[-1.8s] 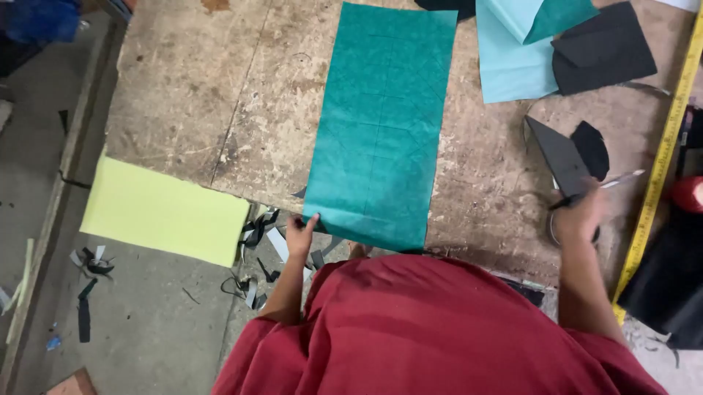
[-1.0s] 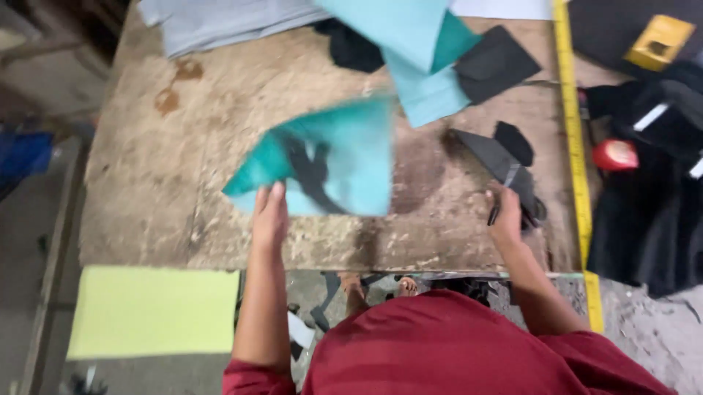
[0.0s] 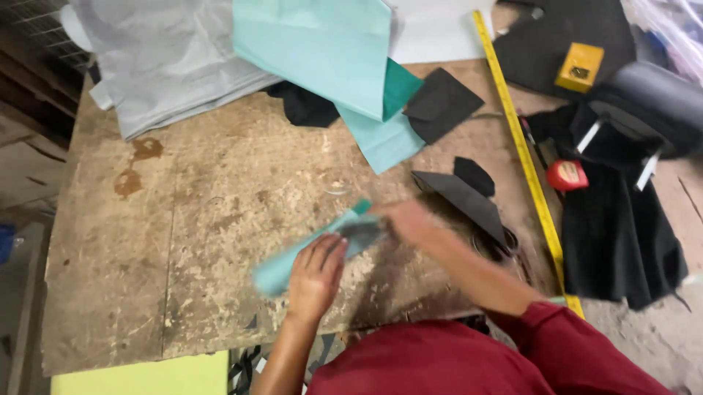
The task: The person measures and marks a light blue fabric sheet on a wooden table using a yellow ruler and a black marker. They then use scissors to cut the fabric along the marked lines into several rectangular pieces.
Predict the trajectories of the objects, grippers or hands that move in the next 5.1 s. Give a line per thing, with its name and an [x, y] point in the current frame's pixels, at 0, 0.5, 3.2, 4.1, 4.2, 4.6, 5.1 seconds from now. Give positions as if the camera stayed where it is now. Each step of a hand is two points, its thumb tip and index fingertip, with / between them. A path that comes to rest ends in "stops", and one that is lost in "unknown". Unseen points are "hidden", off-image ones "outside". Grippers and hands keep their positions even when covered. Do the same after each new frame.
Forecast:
teal fabric rectangle with pale blue backing: [316, 244] [622, 51] [558, 107] stops
large light blue fabric sheet: [327, 57] [326, 35] [338, 174] [285, 202] stops
long yellow ruler: [525, 159] [525, 159] [525, 159] [525, 159] [503, 143] [514, 169] hidden
left hand: [343, 257]/[343, 239] [376, 137]/[368, 138] [234, 318]/[235, 299] [303, 271]/[285, 260] [307, 273]/[288, 259] [306, 276]/[286, 258] [265, 275]/[264, 270]
right hand: [380, 221]/[363, 218] [673, 113]/[689, 97] [551, 203]/[554, 195] [517, 211]/[524, 202] [518, 210]/[530, 200] [524, 211]/[539, 204] unknown

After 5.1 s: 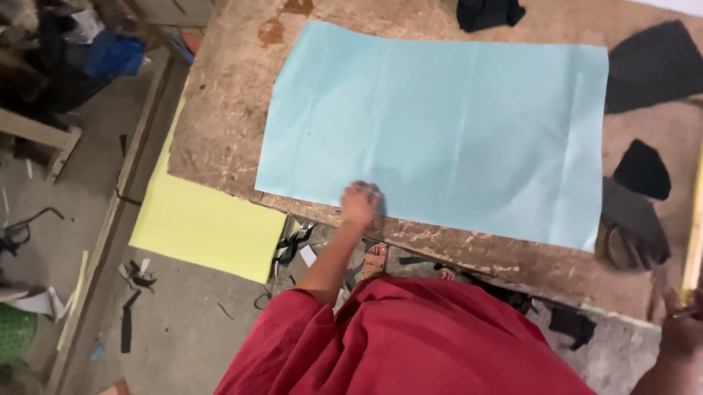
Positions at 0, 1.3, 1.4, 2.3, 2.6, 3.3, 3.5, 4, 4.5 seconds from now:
large light blue fabric sheet: [431, 134] [433, 134] [432, 131] [392, 124] stops
long yellow ruler: hidden [493, 221] [489, 220] [430, 190] [430, 190] [449, 198] [477, 196] [460, 197] [407, 196]
black marker pen: hidden [534, 236] [528, 235] [600, 190] [636, 198] [550, 214] [575, 212] [518, 199] [457, 207]
dark gray trapezoid fabric piece: [634, 217] [634, 217] [634, 217] [634, 217] [603, 196] [676, 178] hidden hidden hidden
left hand: [376, 193]/[374, 187] [301, 54]/[308, 62] [303, 50]/[300, 49] [398, 210]/[403, 200] [421, 220]/[427, 203] [429, 222]/[430, 213] [406, 219]/[408, 210] [302, 165]/[295, 152] [298, 130]/[288, 118]

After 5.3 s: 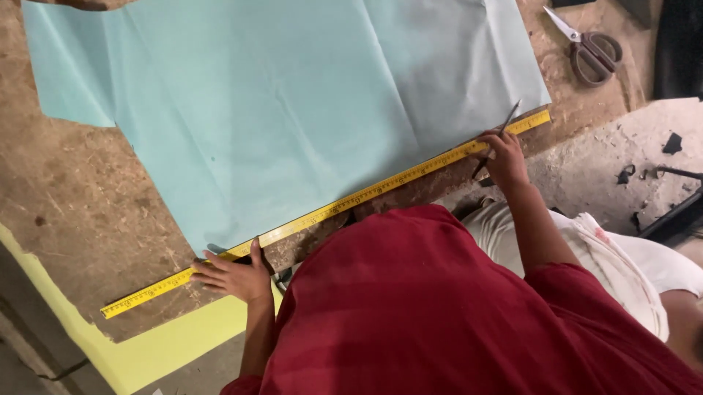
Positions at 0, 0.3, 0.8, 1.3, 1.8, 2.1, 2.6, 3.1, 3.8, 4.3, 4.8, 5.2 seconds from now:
long yellow ruler: [332, 210] [335, 206] [345, 202] [337, 210] [336, 209] [330, 212] [328, 210] [320, 152] [438, 91] [418, 134] [397, 141] [411, 136]
black marker pen: [497, 139] [512, 136] [489, 124] [230, 247] [262, 247] [435, 173] [396, 164] [416, 133] [484, 151] [452, 105] [424, 121] [496, 108]
left hand: [259, 238]/[206, 251] [264, 241]/[202, 256] [265, 250]/[201, 267] [261, 256]/[194, 281] [262, 254]/[194, 280] [256, 258]/[191, 283] [249, 252]/[190, 276] [205, 264]/[181, 263] [293, 189]/[280, 206] [247, 189]/[241, 192] [195, 237]/[185, 232] [197, 235]/[179, 237]
right hand: [472, 152]/[479, 136] [483, 144]/[495, 128] [485, 113]/[478, 104] [225, 252]/[217, 252] [256, 259]/[253, 257] [426, 182]/[417, 179] [400, 190]/[396, 175] [409, 151]/[428, 147] [456, 133]/[487, 132] [439, 126]/[432, 114] [415, 140]/[404, 132] [491, 98]/[486, 89]

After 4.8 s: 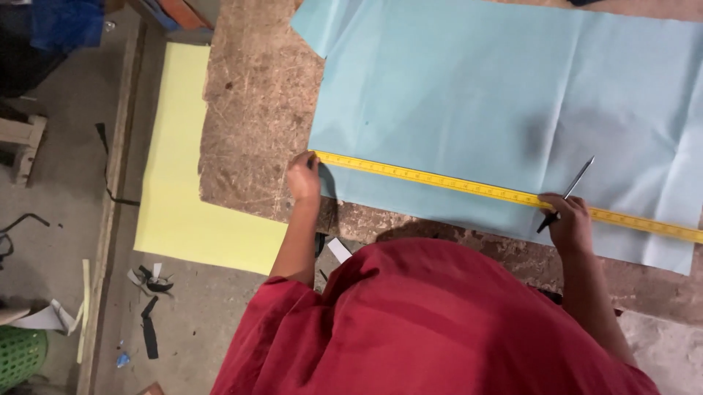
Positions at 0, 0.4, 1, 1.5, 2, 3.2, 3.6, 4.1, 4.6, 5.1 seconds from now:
long yellow ruler: [522, 199] [547, 199] [537, 199] [541, 198] [539, 198] [557, 122] [550, 127] [550, 127] [561, 115] [510, 103]
black marker pen: [566, 195] [651, 224] [621, 245] [614, 235] [614, 225] [635, 169] [639, 155] [630, 148] [627, 141] [555, 154]
left hand: [315, 158]/[312, 150] [317, 159]/[305, 150] [318, 156]/[299, 141] [320, 155]/[303, 143] [319, 155]/[303, 142] [329, 94]/[319, 79] [329, 90]/[316, 75] [329, 91]/[315, 76] [338, 93]/[327, 75] [446, 161]/[452, 145]
right hand: [543, 206]/[539, 193] [653, 212]/[650, 203] [582, 221]/[587, 215] [582, 216]/[583, 215] [587, 213]/[587, 217] [623, 133]/[625, 128] [607, 138]/[602, 138] [600, 136]/[593, 137] [597, 132]/[593, 137] [539, 136]/[558, 126]

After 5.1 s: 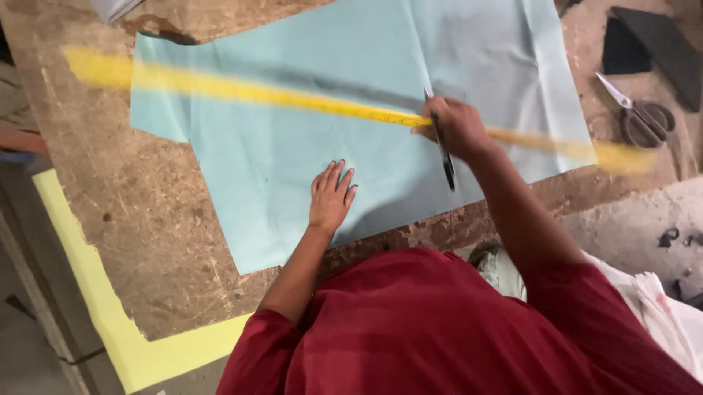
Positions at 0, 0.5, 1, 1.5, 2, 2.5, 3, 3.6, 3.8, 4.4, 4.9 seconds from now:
long yellow ruler: [379, 114] [445, 150] [470, 234] [471, 226] [470, 221] [471, 219] [467, 210] [462, 191] [461, 188] [484, 204] [489, 206]
black marker pen: [440, 140] [491, 262] [492, 293] [490, 288] [497, 281] [501, 131] [480, 123] [444, 33] [451, 24] [480, 244] [538, 197]
left hand: [356, 186]/[353, 169] [400, 159]/[398, 139] [453, 167]/[443, 132] [455, 173]/[445, 133] [458, 171]/[445, 133] [451, 173]/[449, 137] [451, 170]/[445, 141] [454, 167]/[447, 137] [453, 167]/[446, 135] [475, 157]/[462, 128] [478, 160]/[461, 127]
right hand: [420, 130]/[429, 115] [471, 242]/[491, 238] [473, 273]/[489, 275] [470, 263]/[484, 264] [482, 258]/[491, 257] [468, 120]/[467, 123] [454, 115]/[456, 122] [421, 37]/[421, 46] [436, 31]/[437, 41] [478, 223]/[493, 216] [514, 164]/[513, 160]

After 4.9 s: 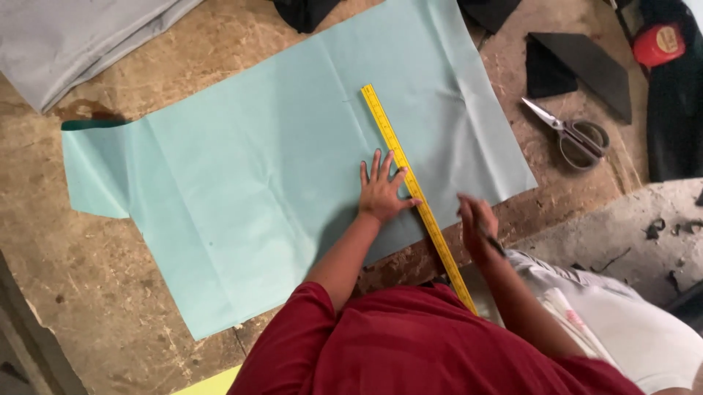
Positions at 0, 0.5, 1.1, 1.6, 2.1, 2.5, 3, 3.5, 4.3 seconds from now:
long yellow ruler: [442, 247] [442, 243] [443, 258] [243, 138] outside [295, 374] [290, 357] [287, 364] [289, 363]
black marker pen: [488, 235] [401, 107] [401, 182] [400, 263] [449, 233] [431, 230] [368, 248] [310, 253] [238, 217]
left hand: [424, 203]/[407, 169] [424, 205]/[407, 171] [415, 206]/[397, 173] [329, 228]/[284, 213] outside [282, 366]/[291, 361] [284, 349]/[293, 349] [281, 362]/[284, 353] [283, 357]/[284, 350]
right hand: [460, 204]/[459, 198] [384, 103]/[383, 107] [469, 296]/[475, 298] [374, 262]/[383, 252] [426, 238]/[422, 229] [407, 237]/[404, 232] [348, 256]/[346, 251] [289, 258]/[285, 255] [229, 238]/[232, 238]

